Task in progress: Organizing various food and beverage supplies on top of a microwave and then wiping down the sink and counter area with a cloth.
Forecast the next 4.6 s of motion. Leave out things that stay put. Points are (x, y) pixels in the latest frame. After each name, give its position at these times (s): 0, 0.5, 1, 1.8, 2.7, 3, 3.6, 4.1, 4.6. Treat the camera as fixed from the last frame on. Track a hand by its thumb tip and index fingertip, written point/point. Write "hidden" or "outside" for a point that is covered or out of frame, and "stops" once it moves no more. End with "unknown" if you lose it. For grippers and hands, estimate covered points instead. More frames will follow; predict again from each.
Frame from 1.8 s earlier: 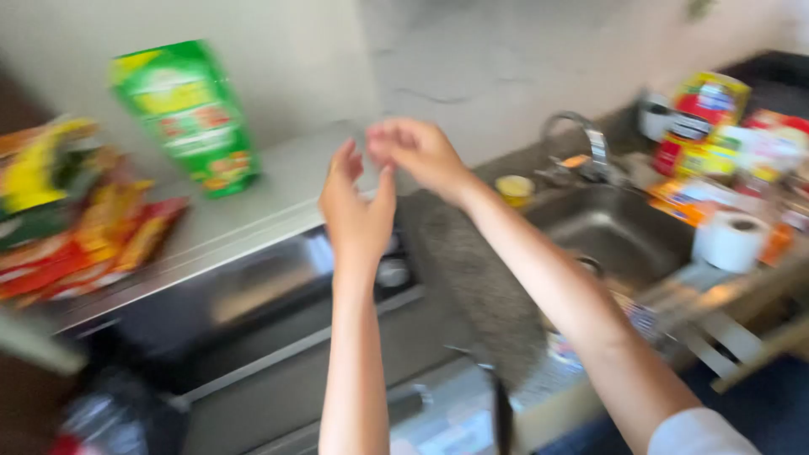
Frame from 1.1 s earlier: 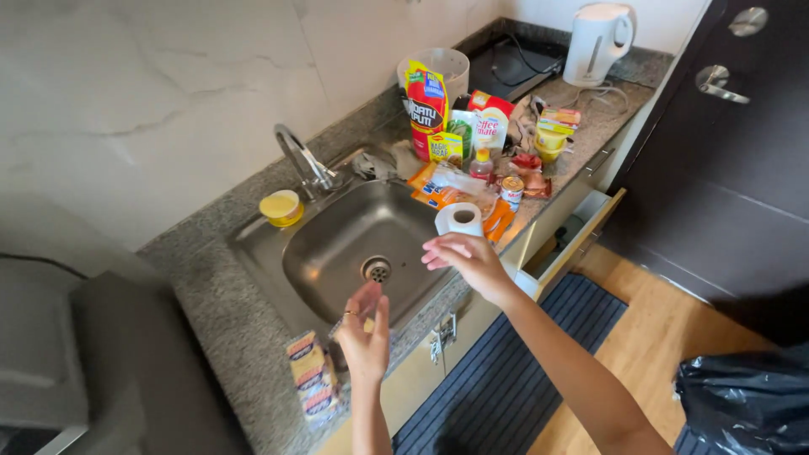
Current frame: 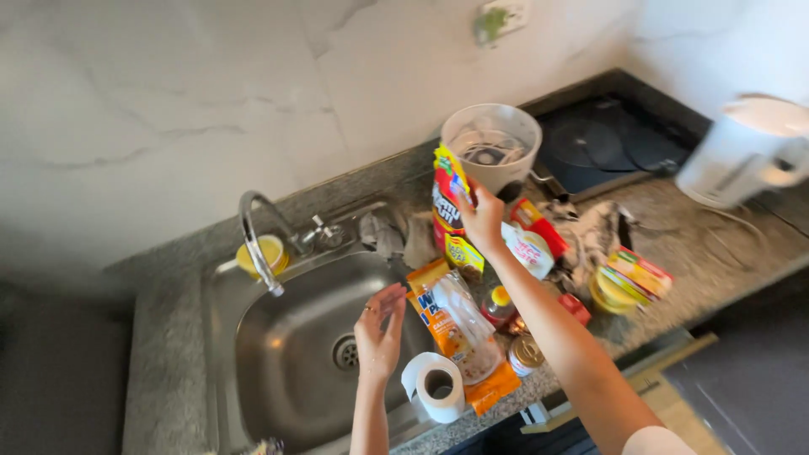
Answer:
red Datu Puti soy sauce pouch: (449, 200) (445, 194) (429, 172) (286, 322) outside outside outside outside outside
left hand: (402, 304)/(399, 289) (400, 302)/(395, 291) (393, 295)/(391, 283) (281, 374)/(288, 349) outside outside outside outside outside
right hand: (461, 195)/(466, 177) (461, 170)/(459, 159) (446, 130)/(442, 133) (242, 290)/(273, 311) unknown

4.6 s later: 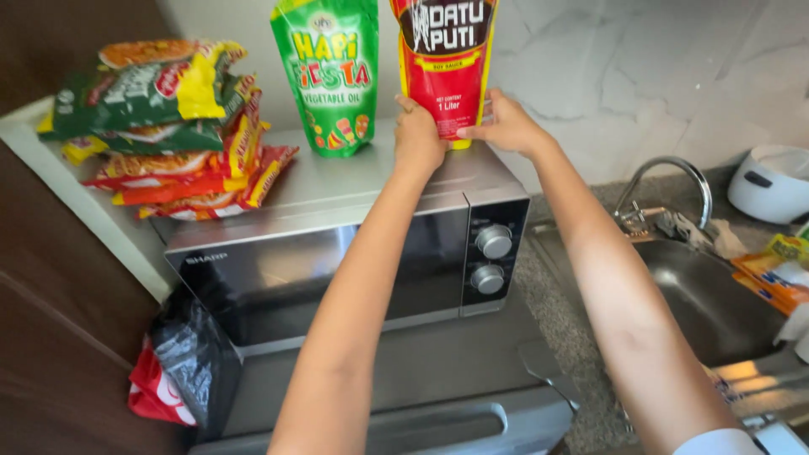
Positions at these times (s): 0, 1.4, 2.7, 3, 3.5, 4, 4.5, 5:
red Datu Puti soy sauce pouch: (446, 53) (409, 52) (422, 119) stops
left hand: (448, 147)/(395, 99) (411, 126)/(391, 108) (638, 196)/(626, 170) outside/(780, 279) outside outside outside outside
right hand: (462, 132)/(476, 97) (428, 132)/(440, 95) (647, 178)/(640, 161) outside outside outside outside outside

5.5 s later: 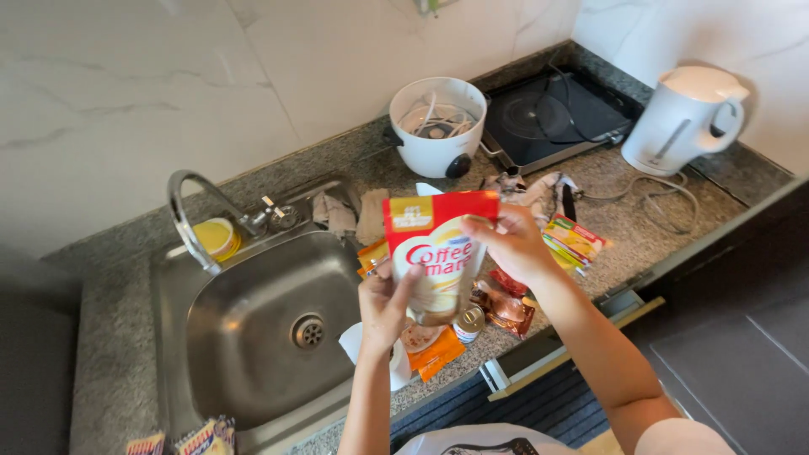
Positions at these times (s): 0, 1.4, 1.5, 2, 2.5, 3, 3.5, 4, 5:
Coffee mate creamer pouch: (437, 255) outside outside outside outside outside outside outside outside
green and white Silver Swan vinegar pouch: (429, 190) (229, 354) (126, 445) outside outside outside outside outside outside
left hand: (427, 268)/(425, 265) outside outside outside outside outside outside outside outside
right hand: (453, 230)/(453, 218) (222, 310)/(220, 294) (117, 400)/(117, 388) outside unknown

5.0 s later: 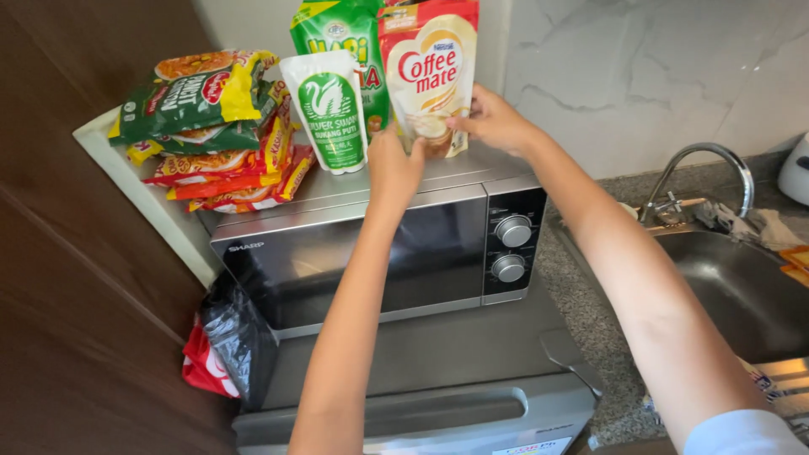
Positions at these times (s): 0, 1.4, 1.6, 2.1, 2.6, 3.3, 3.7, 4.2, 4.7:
Coffee mate creamer pouch: (430, 76) (410, 87) (422, 90) (422, 90) (422, 90) hidden hidden hidden hidden
left hand: (423, 142)/(398, 125) (363, 158)/(287, 114) (378, 158)/(303, 115) (417, 205)/(367, 163) (477, 208)/(451, 176) outside outside outside outside
right hand: (444, 122)/(450, 101) (442, 139)/(444, 112) (454, 132)/(458, 109) (450, 100)/(453, 91) (508, 114)/(518, 88) outside outside outside outside

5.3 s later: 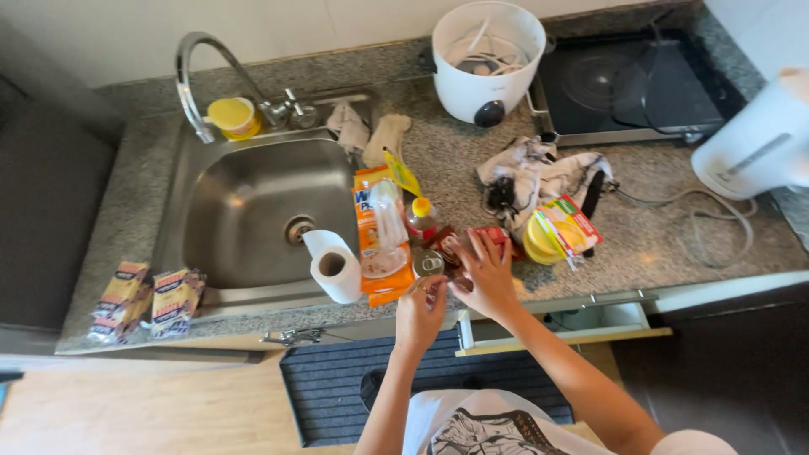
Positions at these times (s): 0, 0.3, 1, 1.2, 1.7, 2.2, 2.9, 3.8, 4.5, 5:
yellow Magic Sarap seasoning packet: (402, 173) (402, 173) (396, 169) (397, 149) (406, 184) (183, 334) outside outside outside outside
left hand: (444, 286)/(446, 280) (440, 276)/(441, 268) (391, 175)/(384, 176) (397, 160)/(393, 160) (405, 186)/(393, 195) (197, 361)/(182, 366) outside outside outside outside
right hand: (453, 281)/(449, 244) (459, 276)/(456, 242) (505, 277)/(503, 261) (522, 283)/(520, 268) (432, 256)/(455, 208) (251, 347)/(252, 347) outside outside outside outside

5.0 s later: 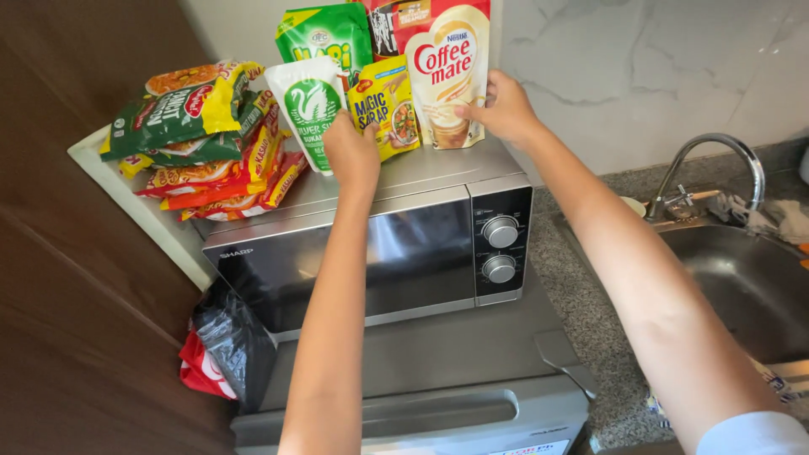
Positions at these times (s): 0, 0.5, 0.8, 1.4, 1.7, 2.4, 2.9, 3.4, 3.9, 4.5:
Coffee mate creamer pouch: (446, 71) (451, 76) (426, 80) (430, 88) (430, 88) (489, 125) hidden hidden hidden hidden
yellow Magic Sarap seasoning packet: (384, 109) (389, 108) (377, 111) (371, 115) (370, 116) (426, 134) hidden hidden hidden hidden
left hand: (372, 127)/(357, 126) (379, 126)/(361, 125) (373, 127)/(354, 127) (371, 129)/(348, 142) (367, 148)/(344, 147) (568, 214)/(547, 207) outside outside outside outside
right hand: (461, 114)/(471, 83) (466, 115)/(478, 86) (445, 118)/(460, 91) (447, 119)/(473, 86) (449, 131)/(470, 96) (638, 249)/(651, 209) outside outside outside outside

